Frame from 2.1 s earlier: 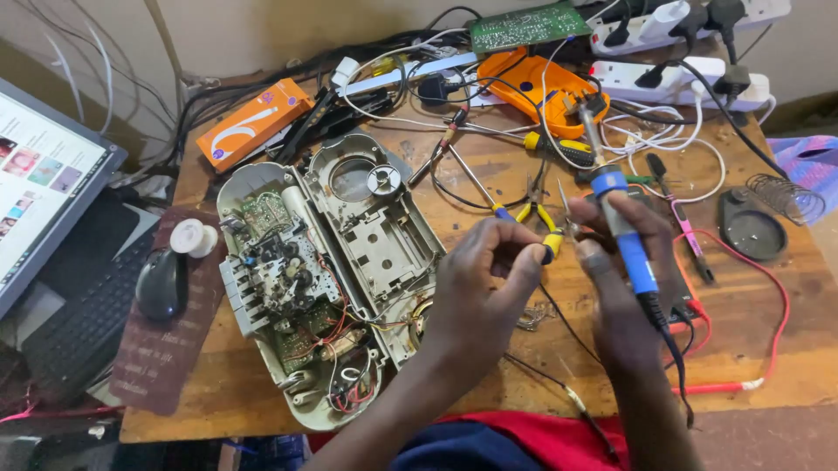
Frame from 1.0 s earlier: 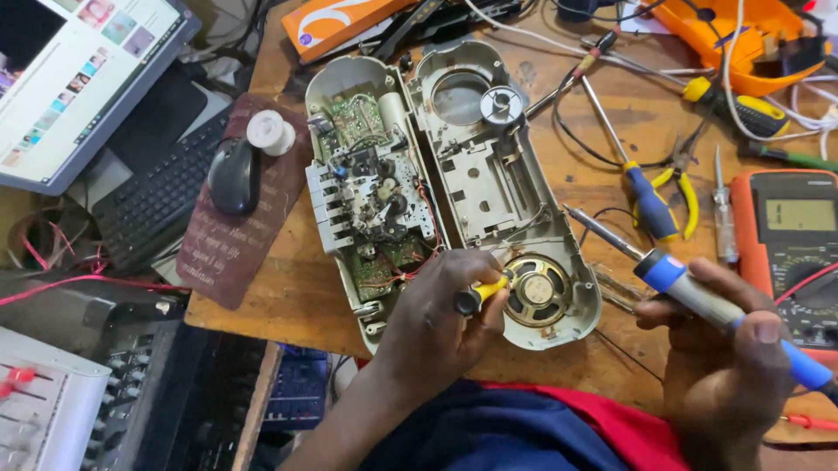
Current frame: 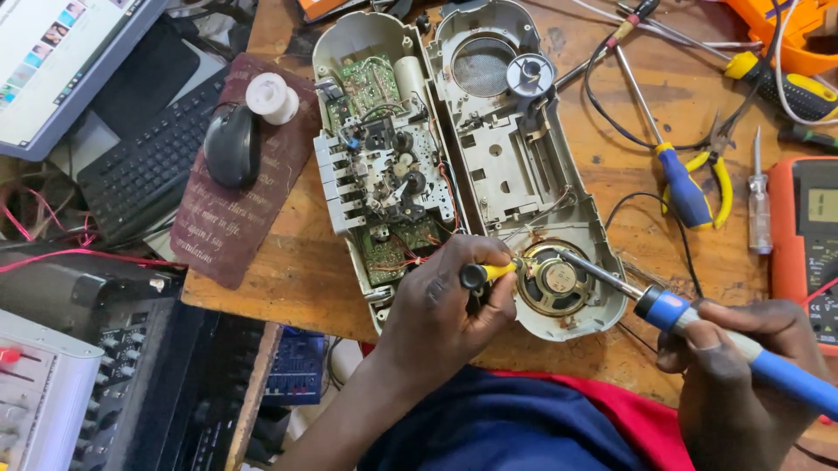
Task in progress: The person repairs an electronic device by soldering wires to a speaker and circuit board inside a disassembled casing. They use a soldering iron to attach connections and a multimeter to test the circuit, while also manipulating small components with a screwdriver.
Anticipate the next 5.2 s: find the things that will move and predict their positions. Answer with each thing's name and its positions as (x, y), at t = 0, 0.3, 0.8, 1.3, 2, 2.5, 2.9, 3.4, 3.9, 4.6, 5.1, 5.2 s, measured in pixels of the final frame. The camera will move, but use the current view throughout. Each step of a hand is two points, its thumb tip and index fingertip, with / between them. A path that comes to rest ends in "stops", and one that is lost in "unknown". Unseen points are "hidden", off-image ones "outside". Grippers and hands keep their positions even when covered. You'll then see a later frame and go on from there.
blue soldering iron: (720, 340) (721, 337) (713, 334) (707, 266) (708, 249) (698, 251) (697, 250) (701, 250) (729, 249) (764, 246) (714, 247) (700, 249)
small yellow screwdriver with black cap: (491, 272) (490, 270) (488, 269) (490, 269) (487, 268) (490, 269) (491, 269) (491, 270) (492, 270) (502, 256) (593, 242) (611, 226)
left hand: (511, 281)/(498, 261) (508, 279)/(497, 259) (505, 278)/(496, 260) (505, 275)/(496, 260) (504, 277)/(492, 259) (506, 276)/(493, 258) (505, 277)/(496, 258) (505, 277)/(496, 261) (507, 276)/(497, 258) (524, 268)/(526, 243) (563, 254)/(638, 239) (595, 253)/(612, 204)
right hand: (700, 323)/(717, 322) (702, 320)/(715, 319) (683, 317)/(698, 314) (694, 253)/(705, 263) (693, 238)/(703, 252) (680, 238)/(691, 251) (682, 238)/(691, 251) (689, 241)/(698, 252) (733, 234)/(735, 242) (775, 240)/(770, 236) (638, 243)/(699, 224) (637, 231)/(680, 228)

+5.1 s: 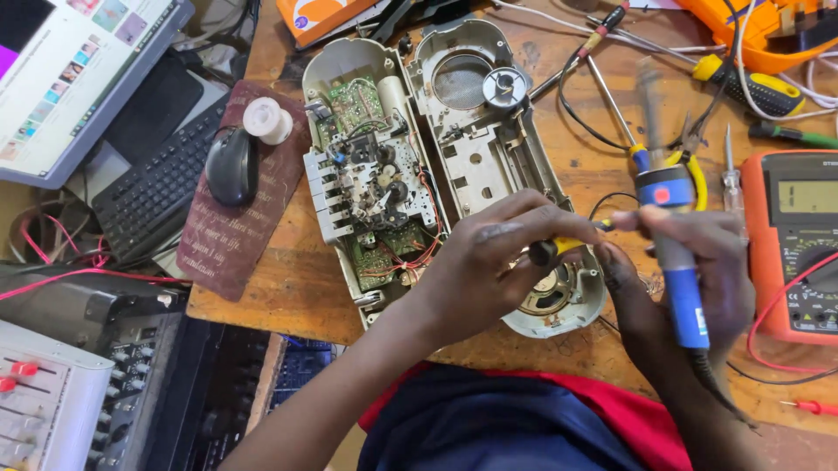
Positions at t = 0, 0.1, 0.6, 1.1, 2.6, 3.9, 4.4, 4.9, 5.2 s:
blue soldering iron: (673, 242) (662, 244) (704, 234) (637, 264) (603, 249) (699, 211) (742, 220) (697, 310) (666, 370)
small yellow screwdriver with black cap: (566, 243) (580, 227) (571, 252) (571, 252) (571, 252) (618, 238) (690, 205) (697, 231) (697, 231)
left hand: (538, 256)/(599, 237) (564, 253)/(575, 206) (513, 273)/(518, 263) (501, 261)/(506, 259) (509, 260)/(504, 258) (496, 268)/(493, 274) (495, 298)/(496, 282) (493, 345)/(501, 266) (491, 341)/(504, 270)
right hand: (605, 242)/(656, 221) (605, 231)/(642, 226) (642, 235)/(695, 208) (565, 283)/(620, 245) (564, 294)/(595, 226) (635, 221)/(696, 191) (693, 224)/(737, 204) unknown

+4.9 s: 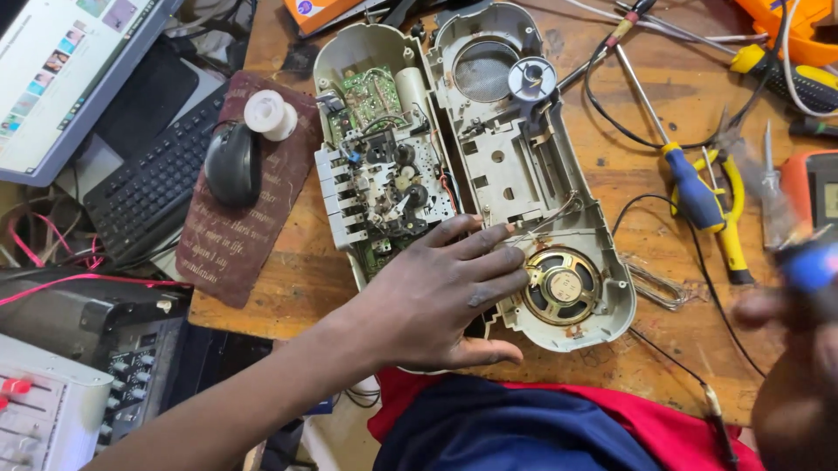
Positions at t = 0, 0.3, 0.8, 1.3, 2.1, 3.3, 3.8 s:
blue soldering iron: (742, 327) (710, 393) (680, 413) (696, 399) (704, 402) (664, 398) (685, 434)
left hand: (521, 363)/(526, 276) (518, 359)/(529, 281) (515, 361)/(521, 288) (517, 371)/(524, 304) (518, 370)/(518, 309) stops

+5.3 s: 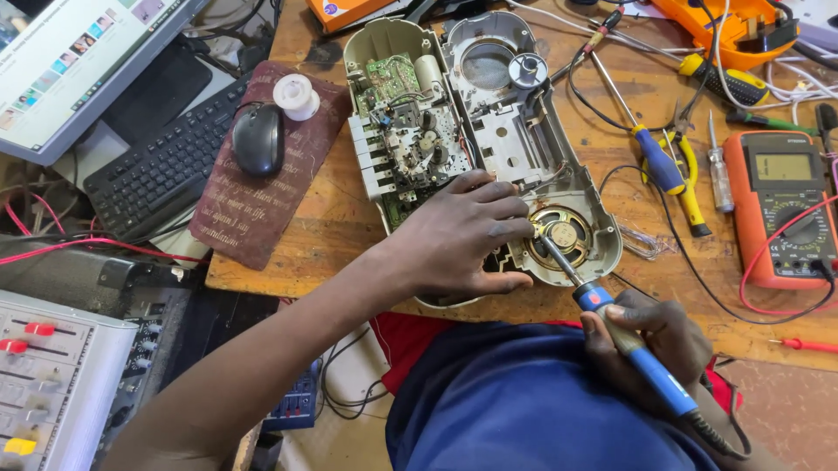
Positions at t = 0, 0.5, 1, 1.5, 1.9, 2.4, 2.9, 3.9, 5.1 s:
blue soldering iron: (626, 340) (622, 336) (622, 336) (625, 334) (633, 340) (627, 335) (629, 336) (625, 336) (690, 345)
right hand: (589, 317)/(624, 318) (583, 316)/(620, 318) (586, 315)/(619, 316) (589, 313)/(619, 313) (594, 316)/(630, 321) (590, 315)/(626, 316) (593, 315)/(628, 319) (591, 317)/(625, 316) (656, 322)/(698, 321)

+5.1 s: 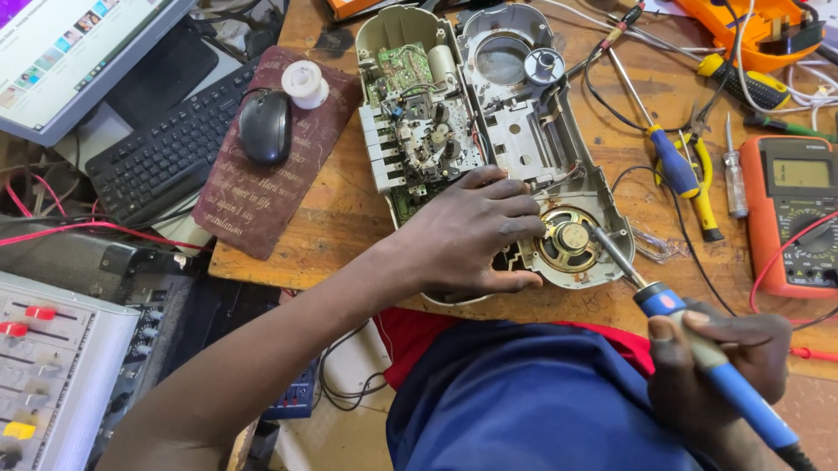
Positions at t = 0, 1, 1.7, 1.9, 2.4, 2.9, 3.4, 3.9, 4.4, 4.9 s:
blue soldering iron: (700, 348) (779, 226) (786, 224) (776, 218) (765, 218) (764, 218) (677, 202) (682, 213) outside outside
left hand: (539, 287)/(541, 237) (530, 212)/(565, 177) (510, 169)/(536, 148) (514, 164)/(520, 144) (495, 205)/(526, 184) (531, 203)/(553, 189) (589, 297)/(567, 264) (595, 291)/(560, 277) (643, 273)/(624, 268) (816, 238)/(812, 231)
right hand: (667, 323)/(710, 324) (762, 209)/(775, 209) (770, 209)/(782, 208) (755, 205)/(774, 200) (740, 206)/(760, 200) (740, 208)/(758, 200) (631, 225)/(659, 177) (633, 232)/(670, 188) outside outside

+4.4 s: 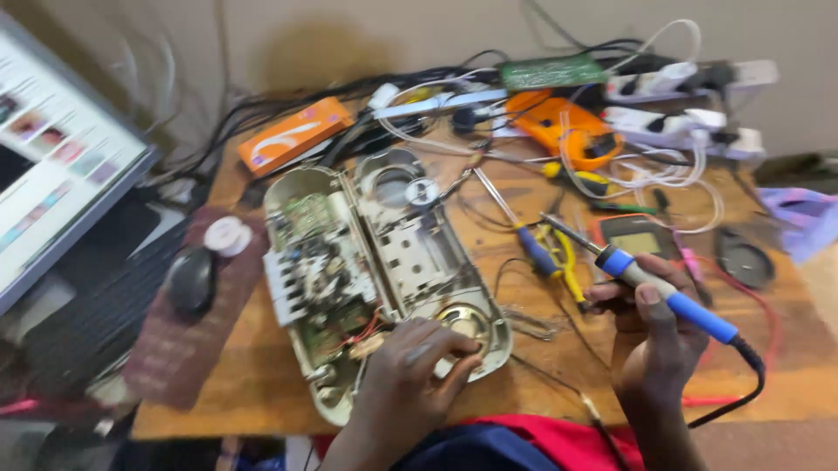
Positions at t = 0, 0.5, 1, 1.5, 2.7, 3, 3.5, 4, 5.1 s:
blue soldering iron: (648, 284) outside outside (824, 256) (824, 256) hidden hidden hidden hidden
red multimeter probe: (707, 400) (707, 400) (707, 400) (707, 400) (701, 269) (664, 260) (444, 206) (379, 229) (473, 308)
black multimeter probe with taped handle: (598, 427) (598, 427) (598, 427) (598, 427) (605, 426) (640, 418) (423, 271) (435, 298) (413, 357)
left hand: (489, 356)/(474, 355) (606, 303)/(605, 297) (658, 296)/(667, 282) (691, 282)/(697, 266) (577, 384)/(611, 387) (608, 395)/(630, 385) (408, 263)/(434, 249) (430, 317)/(440, 298) (417, 347)/(413, 333)
right hand: (645, 292)/(645, 260) outside outside (747, 345)/(742, 313) (708, 280)/(729, 273) (682, 268)/(656, 236) (517, 242)/(523, 216) (397, 245)/(369, 216) (450, 317)/(460, 309)

